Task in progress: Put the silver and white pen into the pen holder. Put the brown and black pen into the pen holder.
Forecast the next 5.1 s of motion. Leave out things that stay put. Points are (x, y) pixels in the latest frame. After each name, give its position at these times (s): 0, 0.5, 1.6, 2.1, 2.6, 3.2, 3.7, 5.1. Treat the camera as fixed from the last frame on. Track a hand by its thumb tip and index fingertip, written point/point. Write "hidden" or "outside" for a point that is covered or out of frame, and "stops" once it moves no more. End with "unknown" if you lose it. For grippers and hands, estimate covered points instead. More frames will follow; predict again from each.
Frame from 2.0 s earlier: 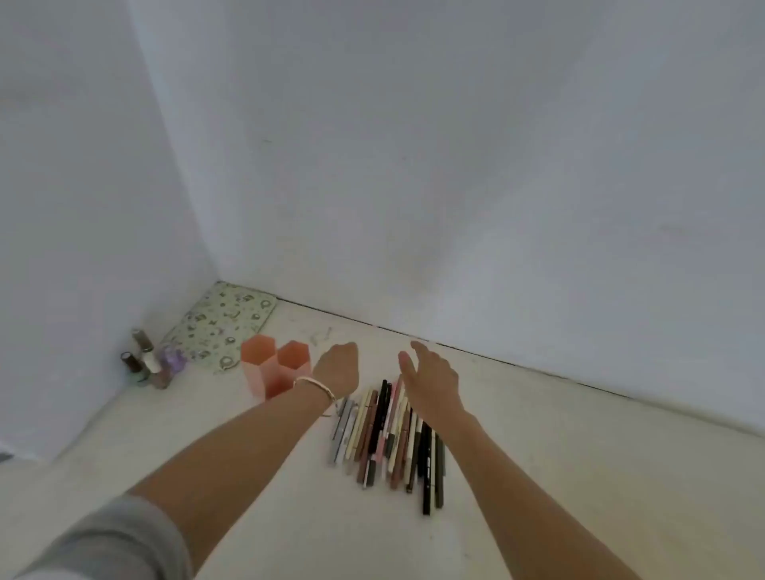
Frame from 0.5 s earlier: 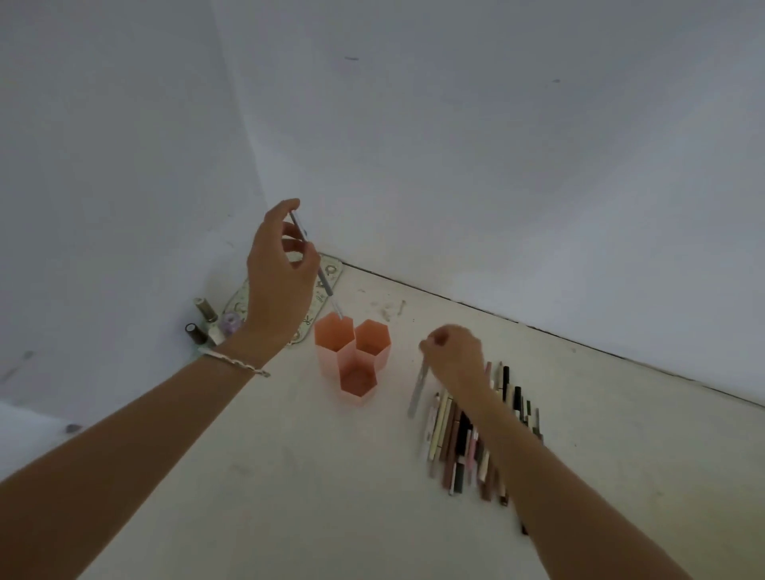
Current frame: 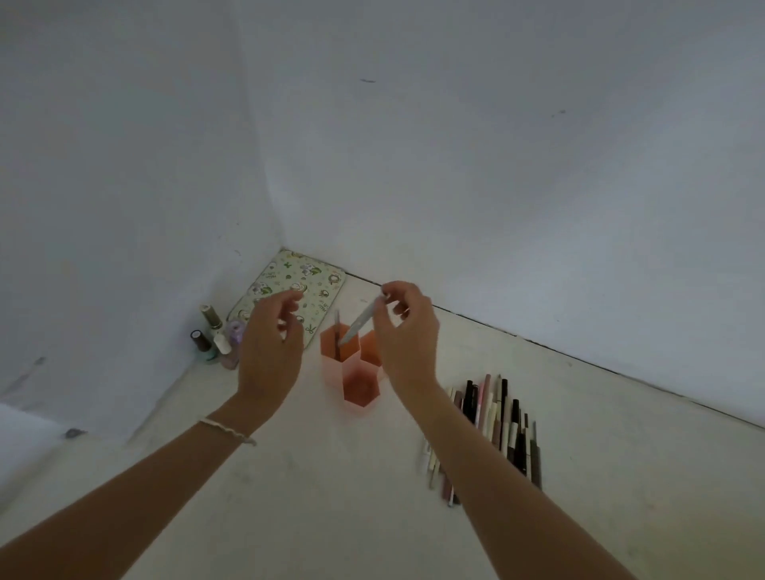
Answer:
silver and white pen: (362, 319) (336, 342) stops
white pen with silver trim: (424, 457) (435, 416) (370, 339) hidden hidden hidden hidden hidden
pale yellow pen: (439, 435) (439, 435) (429, 438) (396, 304) (376, 325) (355, 346) stops
slim beige pen: (434, 472) (434, 472) (434, 472) (434, 472) (434, 472) (431, 469) (439, 390) hidden
brown pen: (455, 443) (455, 443) (455, 443) (455, 443) (455, 443) (455, 443) (455, 443) (391, 318)
left hand: (289, 319)/(300, 297) (430, 408)/(434, 407) (363, 294)/(358, 263) (317, 330)/(317, 310) (383, 352)/(386, 351) (442, 408)/(437, 398) (439, 364)/(438, 357) (316, 313)/(318, 307)
right hand: (381, 303)/(380, 292) (474, 331)/(468, 310) (438, 381)/(437, 372) (415, 287)/(422, 271) (424, 329)/(415, 309) (544, 380)/(533, 362) (507, 379)/(495, 366) (416, 295)/(422, 279)

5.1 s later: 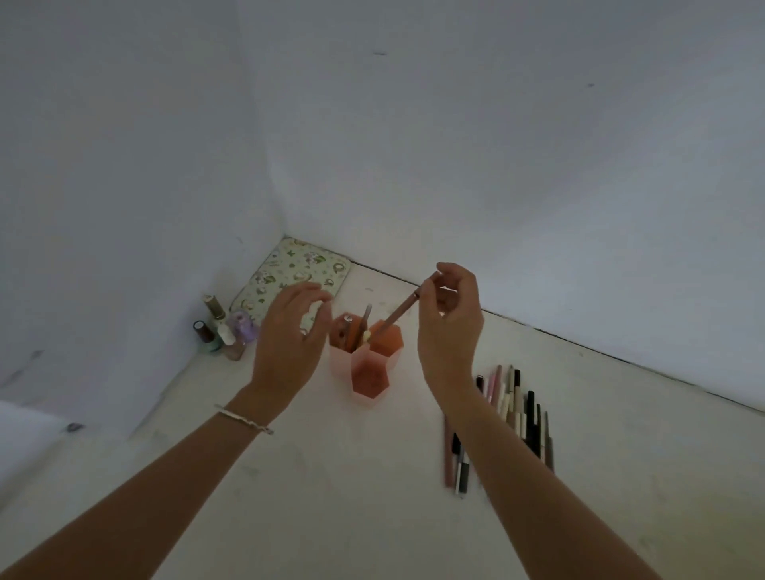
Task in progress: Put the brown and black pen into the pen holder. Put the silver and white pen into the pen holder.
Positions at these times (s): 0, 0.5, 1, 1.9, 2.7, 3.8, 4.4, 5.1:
brown pen: (403, 307) (361, 312) (329, 315) hidden hidden hidden hidden hidden
reddish brown pen: (448, 452) (448, 452) (433, 466) (344, 288) hidden hidden hidden hidden
black pen: (455, 441) (455, 441) (455, 441) (469, 311) hidden hidden hidden hidden
slim gray and white pen: (458, 472) (458, 472) (458, 472) (458, 472) hidden (452, 389) (360, 290) hidden
white pen with brown cap: (464, 472) (464, 472) (464, 472) (464, 472) (464, 472) (464, 472) (490, 342) (365, 326)
left hand: (325, 302)/(326, 296) (361, 287)/(374, 272) (446, 396)/(445, 384) (330, 258)/(324, 233) (337, 293)/(351, 271) (448, 362)/(443, 348) (346, 268)/(329, 221) (301, 287)/(307, 253)
right hand: (430, 283)/(436, 267) (418, 317)/(408, 303) (542, 369)/(531, 350) (494, 269)/(491, 259) (409, 324)/(402, 298) (502, 389)/(492, 380) (492, 315)/(500, 298) (370, 325)/(368, 309)

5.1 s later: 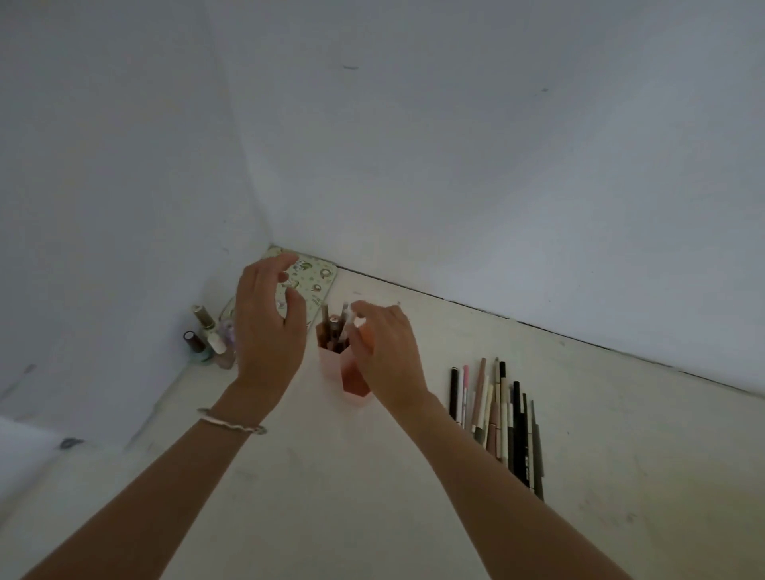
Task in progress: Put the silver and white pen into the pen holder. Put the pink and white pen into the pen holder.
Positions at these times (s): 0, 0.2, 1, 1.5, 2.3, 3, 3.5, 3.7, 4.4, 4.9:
black pen with gold cap: (453, 393) (453, 393) (456, 356) (434, 311) hidden hidden hidden hidden hidden hidden
pale pinkish white pen: (460, 398) (460, 398) (460, 398) (462, 359) (362, 318) hidden hidden hidden hidden hidden
bright pink pen: (464, 396) (464, 396) (464, 396) (464, 396) (464, 396) (471, 419) (458, 373) (453, 348) (322, 285) (350, 327)
rose gold pen: (478, 392) (478, 392) (478, 392) (478, 392) (478, 392) (478, 392) (478, 392) (472, 405) (480, 295) (366, 310)
left hand: (286, 291)/(291, 259) (362, 302)/(372, 279) (451, 350)/(438, 325) (421, 297)/(413, 253) (286, 288)/(296, 269) (468, 389)/(459, 380) (464, 362)/(456, 337) (459, 337)/(453, 289) (325, 287)/(305, 232) (255, 288)/(254, 255)
right hand: (356, 325)/(353, 310) (428, 309)/(419, 282) (517, 361)/(507, 345) (458, 367)/(456, 339) (359, 313)/(367, 290) (559, 344)/(552, 321) (539, 357)/(532, 342) (487, 357)/(486, 347) (495, 266)/(501, 250) (381, 290)/(381, 277)

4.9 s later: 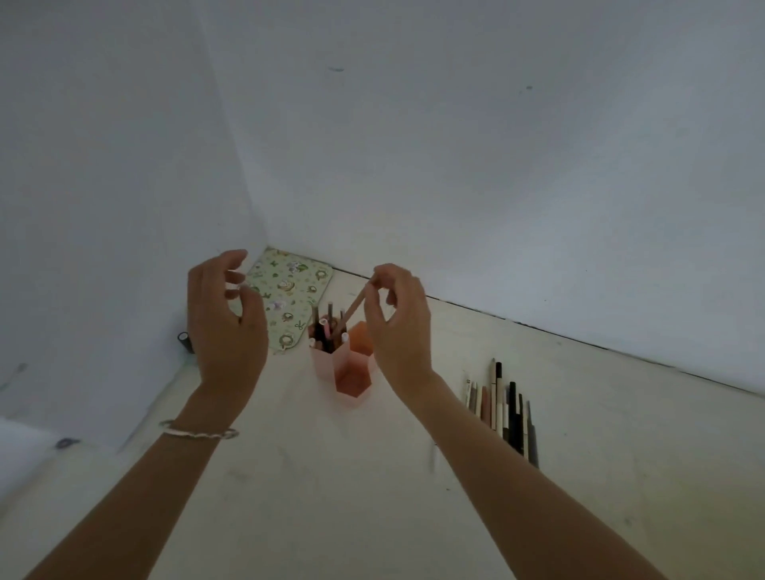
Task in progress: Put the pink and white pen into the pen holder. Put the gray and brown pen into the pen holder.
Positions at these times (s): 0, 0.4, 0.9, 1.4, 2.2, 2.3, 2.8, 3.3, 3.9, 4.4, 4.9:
white pen: (433, 454) (433, 454) (439, 389) (452, 326) (333, 333) (319, 333) hidden hidden hidden hidden hidden
white pen with gray cap: (467, 395) (467, 395) (467, 395) (464, 429) (384, 302) (367, 307) hidden hidden hidden hidden hidden
gray pen: (473, 398) (473, 398) (473, 398) (473, 398) (473, 398) (475, 399) (479, 403) (482, 405) (463, 348) (448, 335) hidden
rosy brown pen: (488, 422) (488, 422) (488, 422) (488, 422) (488, 422) (488, 422) (488, 422) (488, 422) (488, 422) (471, 416) (387, 289)
left hand: (243, 288)/(242, 255) (395, 341)/(401, 325) (441, 388)/(441, 370) (459, 311)/(454, 271) (306, 314)/(304, 296) (272, 304)/(270, 278) (332, 307)/(338, 281) (481, 403)/(467, 399) (445, 326)/(442, 323) (431, 312)/(420, 275) (319, 314)/(319, 301)
right hand: (370, 289)/(369, 276) (442, 306)/(437, 283) (542, 356)/(535, 334) (468, 369)/(470, 362) (425, 270)/(419, 261) (405, 276)/(399, 268) (402, 303)/(397, 285) (571, 352)/(558, 338) (504, 373)/(493, 367) (488, 364)/(484, 371) (423, 257)/(424, 247)

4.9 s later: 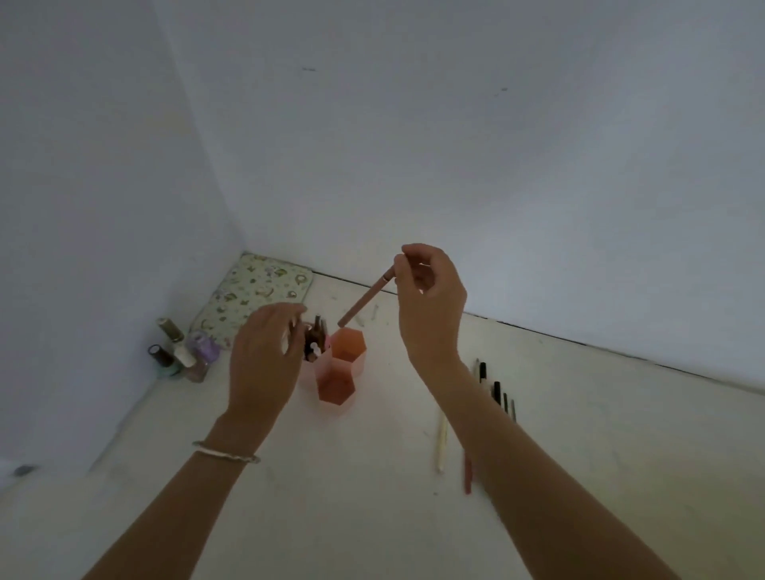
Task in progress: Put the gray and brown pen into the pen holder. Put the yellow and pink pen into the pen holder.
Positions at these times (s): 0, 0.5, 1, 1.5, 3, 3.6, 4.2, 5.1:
rosy brown pen: (368, 295) (319, 326) hidden hidden hidden hidden hidden hidden
pale yellow pen: (442, 441) (442, 441) (442, 441) (460, 353) hidden hidden hidden hidden
long reddish brown pencil: hidden hidden (482, 407) (487, 397) (396, 297) (363, 325) stops
dusty pink pen: (467, 471) (467, 471) (467, 471) (467, 471) (467, 471) (460, 437) (453, 406) (455, 355)
cream pen with tan cap: (487, 438) (487, 438) (487, 438) (487, 438) (487, 438) (487, 438) (487, 438) (464, 431)
left hand: (298, 322)/(299, 308) (226, 302)/(229, 276) (441, 372)/(441, 356) (458, 347)/(451, 304) (304, 325)/(305, 328) (316, 319)/(324, 294) (455, 389)/(450, 380) (452, 316)/(452, 303)
right hand: (404, 261)/(405, 251) (323, 317)/(322, 314) (486, 301)/(481, 281) (500, 371)/(487, 357) (444, 259)/(438, 244) (387, 302)/(383, 273) (539, 361)/(531, 341) (460, 397)/(463, 393)

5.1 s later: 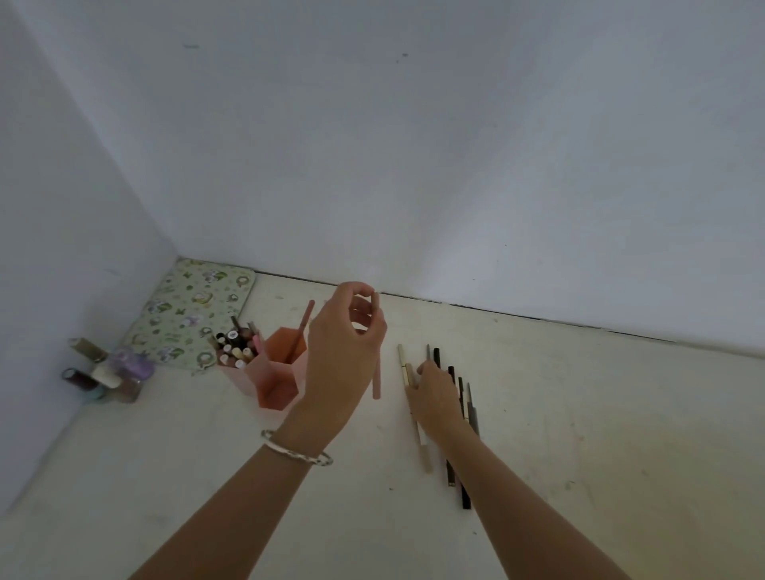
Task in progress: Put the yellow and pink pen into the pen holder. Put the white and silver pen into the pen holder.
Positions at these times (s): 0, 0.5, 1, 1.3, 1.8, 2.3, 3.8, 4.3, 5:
dusty pink pen: (377, 347) (261, 277) hidden hidden hidden hidden hidden hidden hidden
cream pen with tan cap: (420, 421) (403, 284) (300, 325) (304, 331) (309, 339) stops
slim beige and gold pen: (406, 385) (406, 385) (406, 385) (406, 385) (414, 369) (417, 339) hidden hidden hidden
slim gray pen with pale cap: (428, 356) (428, 356) (428, 356) (428, 356) (428, 356) (428, 356) (428, 356) (372, 355) (399, 312)
dark olive pen: (477, 465) (477, 465) (477, 465) (477, 465) (477, 465) (477, 465) (477, 465) (477, 465) (494, 441)
left hand: (381, 305)/(378, 292) (267, 274)/(265, 257) (218, 278)/(227, 253) (322, 312)/(333, 292) (412, 379)/(401, 365) (416, 333)/(421, 337) (331, 306)/(341, 290) (370, 380)/(360, 370) (404, 320)/(380, 248)
right hand: (414, 386)/(418, 382) (421, 267)/(434, 235) (309, 314)/(313, 296) (388, 297)/(385, 274) (489, 346)/(477, 336) (482, 409)/(477, 401) (387, 289)/(381, 269) (530, 357)/(518, 339) (493, 413)/(484, 387)

